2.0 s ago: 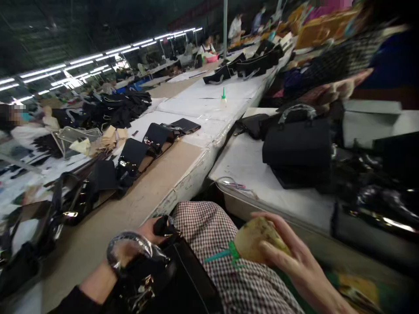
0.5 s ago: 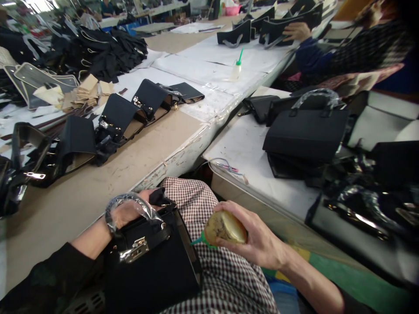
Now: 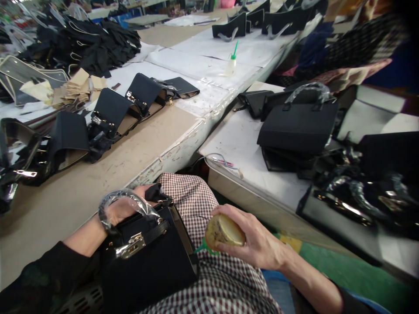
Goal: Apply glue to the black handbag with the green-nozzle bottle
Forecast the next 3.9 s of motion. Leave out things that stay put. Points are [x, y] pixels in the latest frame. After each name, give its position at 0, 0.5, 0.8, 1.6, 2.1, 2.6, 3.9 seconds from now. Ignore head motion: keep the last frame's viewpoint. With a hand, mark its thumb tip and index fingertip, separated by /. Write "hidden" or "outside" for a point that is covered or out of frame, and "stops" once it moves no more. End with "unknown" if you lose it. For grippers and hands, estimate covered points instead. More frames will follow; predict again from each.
black handbag with plastic-wrapped handles: [148, 255] [144, 239] [155, 228] [156, 221] [155, 228] [157, 234] [156, 232]
yellowish glue bottle with green nozzle: [223, 233] [233, 213] [245, 206] [220, 199] [225, 199] [221, 211] [226, 234]
left hand: [158, 203]/[162, 200] [147, 211]/[138, 209] [141, 227]/[135, 233] [148, 224]/[136, 229] [145, 237]/[137, 245] [150, 246]/[143, 260] [149, 246]/[137, 253]
right hand: [216, 246]/[213, 218] [234, 214]/[230, 196] [245, 207]/[247, 191] [215, 201]/[219, 187] [222, 200]/[227, 188] [217, 210]/[221, 200] [225, 227]/[223, 215]

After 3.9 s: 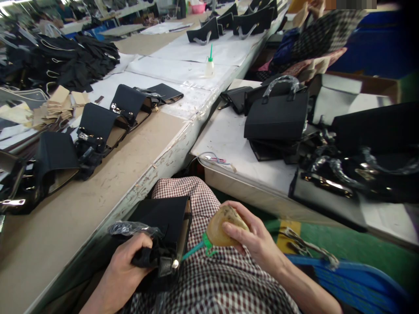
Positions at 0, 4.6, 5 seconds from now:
black handbag with plastic-wrapped handles: [158, 239] [169, 193] [171, 194]
yellowish glue bottle with green nozzle: [225, 228] [252, 208] [248, 207]
left hand: [153, 254]/[142, 263] [156, 163]/[150, 158] [158, 161]/[152, 157]
right hand: [223, 221]/[221, 210] [251, 213]/[265, 190] [240, 213]/[263, 188]

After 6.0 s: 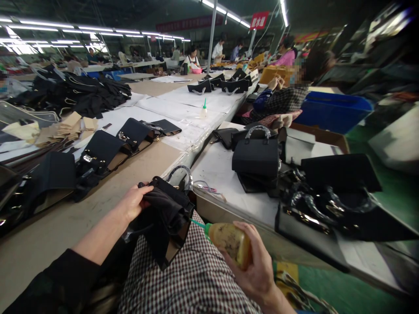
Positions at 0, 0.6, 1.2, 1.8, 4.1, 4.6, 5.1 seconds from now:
black handbag with plastic-wrapped handles: [166, 219] [166, 219] [165, 217] [165, 218] hidden hidden [116, 301]
yellowish glue bottle with green nozzle: [229, 242] [225, 242] [213, 251] [210, 254] [207, 258] [207, 253] [205, 255]
right hand: [225, 246]/[236, 223] [222, 246]/[231, 223] [210, 255]/[217, 234] [208, 257]/[215, 240] [204, 264]/[208, 240] [203, 253]/[208, 238] [203, 251]/[207, 241]

